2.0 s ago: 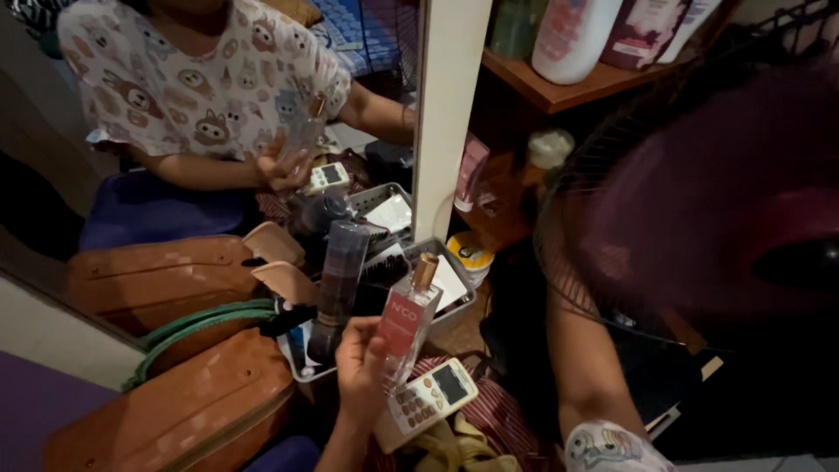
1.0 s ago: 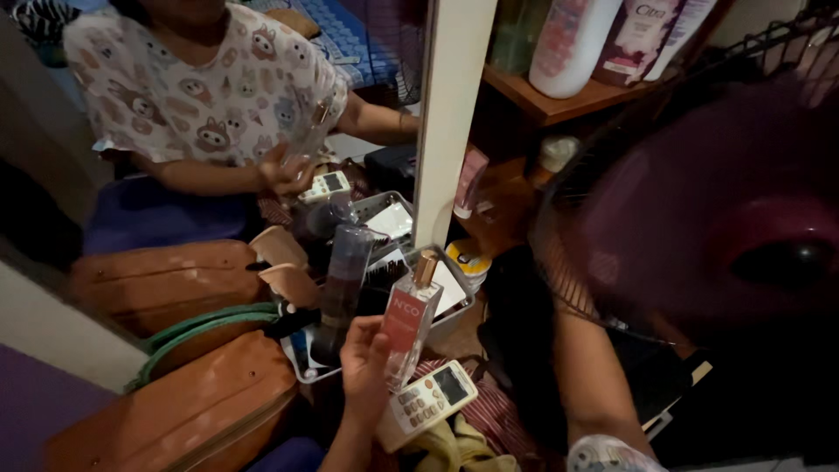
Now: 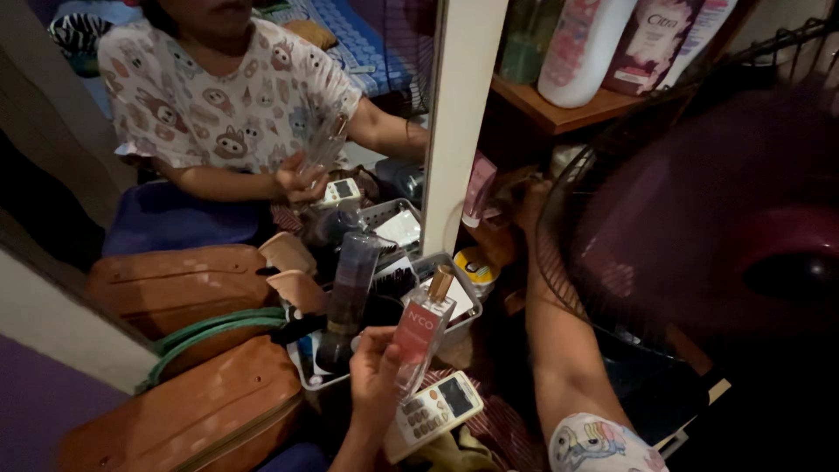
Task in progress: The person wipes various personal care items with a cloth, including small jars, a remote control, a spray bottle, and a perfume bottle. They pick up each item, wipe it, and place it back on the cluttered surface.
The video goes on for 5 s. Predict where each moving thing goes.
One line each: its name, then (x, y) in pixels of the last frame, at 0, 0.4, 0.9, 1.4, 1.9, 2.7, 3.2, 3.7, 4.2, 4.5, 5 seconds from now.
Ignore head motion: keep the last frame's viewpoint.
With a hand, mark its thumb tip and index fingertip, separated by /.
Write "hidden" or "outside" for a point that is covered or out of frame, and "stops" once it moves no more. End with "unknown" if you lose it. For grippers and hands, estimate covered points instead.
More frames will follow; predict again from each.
gray striped cloth: (511, 194) (514, 196) (520, 211) (515, 198) (523, 216) (487, 209) (491, 201) (495, 192) (502, 208) (506, 234) (518, 212)
right hand: (502, 196)/(518, 190) (504, 193)/(526, 184) (518, 206)/(516, 196) (494, 203)/(518, 186) (520, 230)/(535, 200) (491, 214)/(479, 203) (522, 158)/(533, 129) (511, 187)/(498, 171) (492, 217)/(493, 200) (500, 240)/(503, 218) (501, 229)/(516, 216)

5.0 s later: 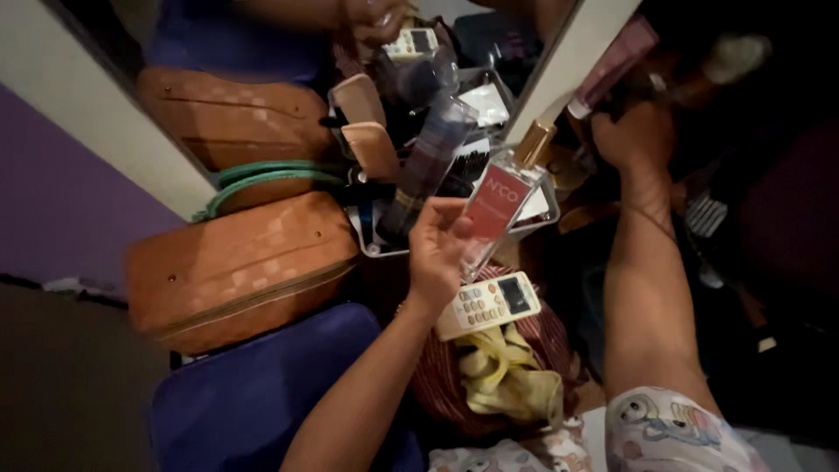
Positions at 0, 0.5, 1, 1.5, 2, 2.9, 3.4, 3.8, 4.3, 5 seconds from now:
glass perfume bottle with pink label: (497, 205) (502, 191) (510, 218) (462, 319) (455, 342) (580, 240) (641, 187) (704, 96) (688, 77) (674, 69)
gray striped cloth: (629, 98) (628, 94) (627, 89) (583, 167) (525, 393) (561, 309) (571, 243) (584, 183) (592, 156) (569, 170)
left hand: (469, 228)/(467, 210) (457, 211)/(459, 202) (468, 230)/(471, 214) (417, 300)/(428, 284) (425, 340)/(427, 320) (441, 290)/(444, 277) (443, 304)/(432, 286) (457, 300)/(445, 281) (441, 290)/(435, 274) (441, 291)/(436, 278)

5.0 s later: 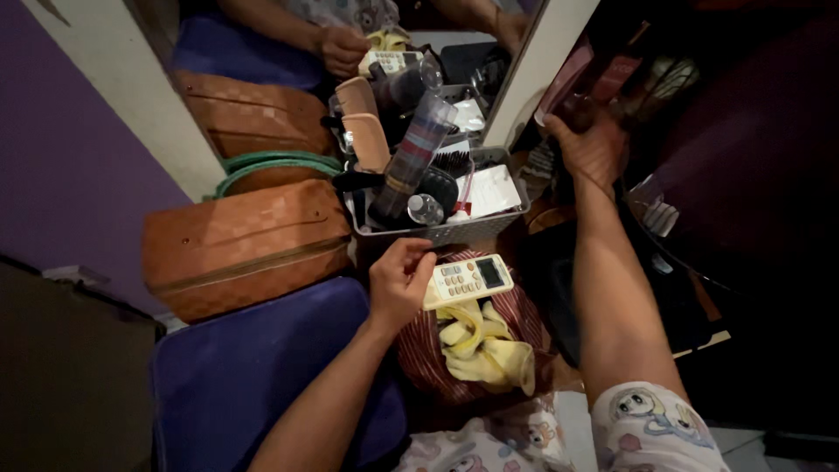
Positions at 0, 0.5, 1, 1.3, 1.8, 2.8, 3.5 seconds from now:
gray striped cloth: (540, 167) (544, 165) (467, 260) (466, 254) (553, 190) (532, 261) (511, 288)
tall plaid spray bottle: (412, 157) (412, 157) (412, 157) (412, 157) (412, 157) (444, 215) (438, 220)
small clear bottle: (423, 210) (423, 210) (423, 210) (455, 199) (610, 137) (591, 131) (591, 131)
left hand: (430, 257)/(426, 247) (431, 257)/(425, 244) (426, 249)/(413, 230) stops
right hand: (549, 121)/(582, 104) (562, 113)/(573, 107) (428, 237)/(445, 199) (443, 212)/(461, 192) (583, 138)/(615, 133) (509, 225)/(513, 174) (483, 257)/(468, 203)

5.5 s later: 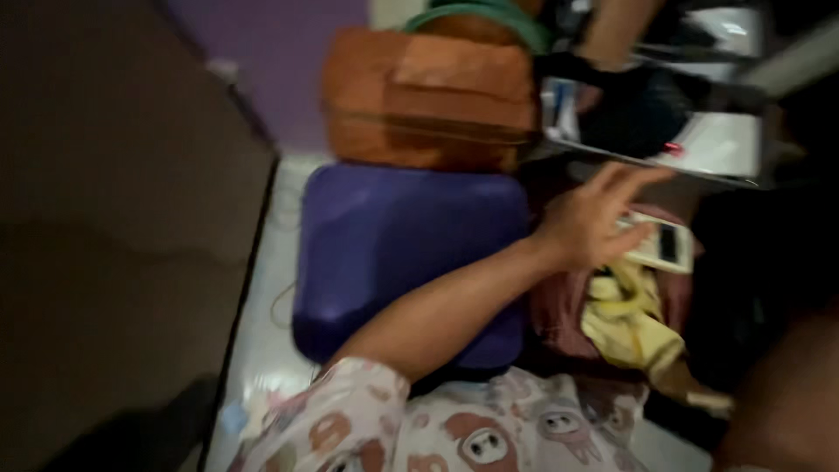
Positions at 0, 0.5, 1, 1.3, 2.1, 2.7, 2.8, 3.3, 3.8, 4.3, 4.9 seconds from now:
gray striped cloth: hidden hidden hidden hidden (765, 288) (743, 324) (753, 334) (743, 312) (754, 316) (771, 301) (754, 303)
white remote control: (649, 243) (649, 243) (649, 243) (649, 243) (649, 243) (633, 246) (641, 245) (737, 342) outside hidden hidden
left hand: (633, 229)/(646, 175) (592, 223)/(600, 172) (629, 232)/(642, 184) (629, 231)/(642, 188) (619, 234)/(632, 196) (602, 266)/(616, 202) (607, 271)/(625, 213) (693, 345)/(757, 301) outside outside outside

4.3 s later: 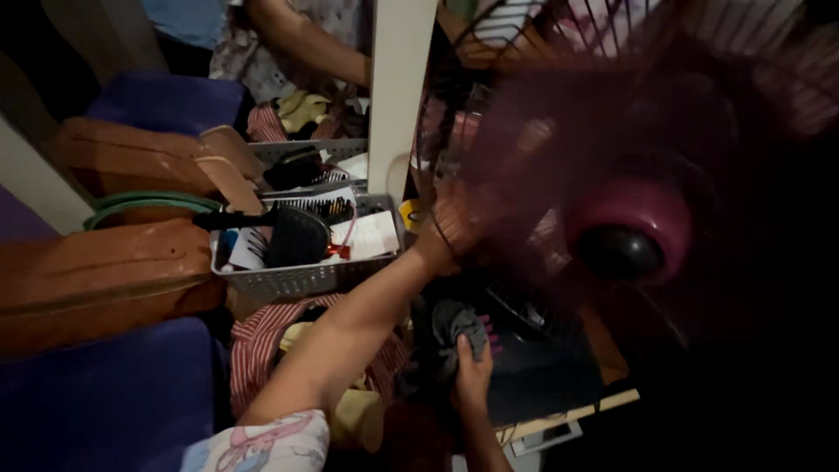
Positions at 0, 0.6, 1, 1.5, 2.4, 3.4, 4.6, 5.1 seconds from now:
gray striped cloth: (452, 334) (439, 341) (440, 332) (442, 333) (439, 328) (426, 344) (440, 341) (437, 338)
white remote control: hidden hidden hidden hidden (455, 204) (345, 237) stops
left hand: (478, 230)/(490, 202) (498, 223)/(509, 200) (497, 230)/(507, 206) (485, 238)/(495, 215) (448, 225)/(459, 196) (322, 263)/(314, 220) (493, 176)/(489, 149) (423, 172)/(407, 152)
right hand: (464, 337)/(467, 323) (440, 345)/(446, 329) (444, 338)/(447, 322) (444, 338)/(447, 323) (445, 336)/(449, 321) (437, 339)/(434, 330) stops

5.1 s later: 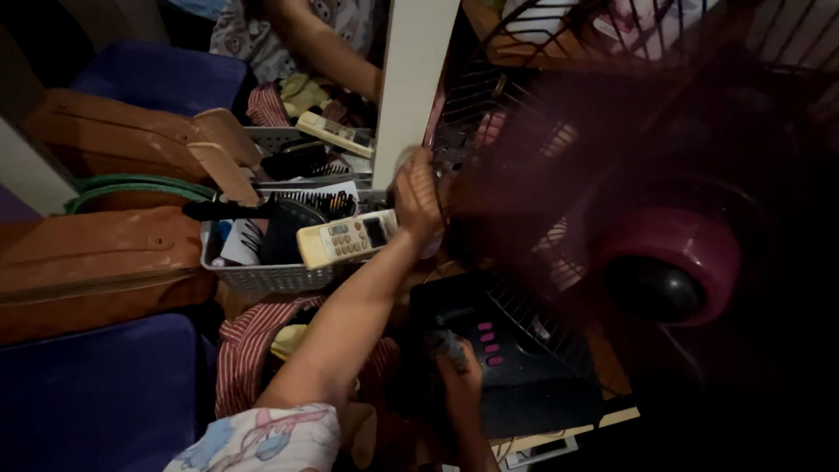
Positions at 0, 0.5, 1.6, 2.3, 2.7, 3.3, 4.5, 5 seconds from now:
gray striped cloth: (443, 351) (445, 350) (431, 363) (431, 354) (433, 352) (416, 384) outside (618, 442)
white remote control: (349, 237) (349, 237) (355, 242) (423, 201) (459, 185) (419, 219) hidden hidden
maroon electric table fan: (642, 278) (642, 278) (642, 278) (642, 278) (642, 278) (642, 278) (605, 293) (638, 323)
left hand: (440, 174)/(423, 150) (418, 149)/(427, 150) (345, 268)/(338, 227) (400, 228)/(407, 195) (439, 212)/(441, 191) (389, 181)/(396, 161) (449, 362)/(441, 291) (471, 380)/(442, 309)
right hand: (440, 356)/(440, 339) (438, 352)/(437, 336) (438, 356)/(440, 346) (434, 350)/(437, 341) (435, 350)/(438, 342) (421, 382)/(432, 367) (521, 440)/(563, 432) (653, 416)/(653, 410)

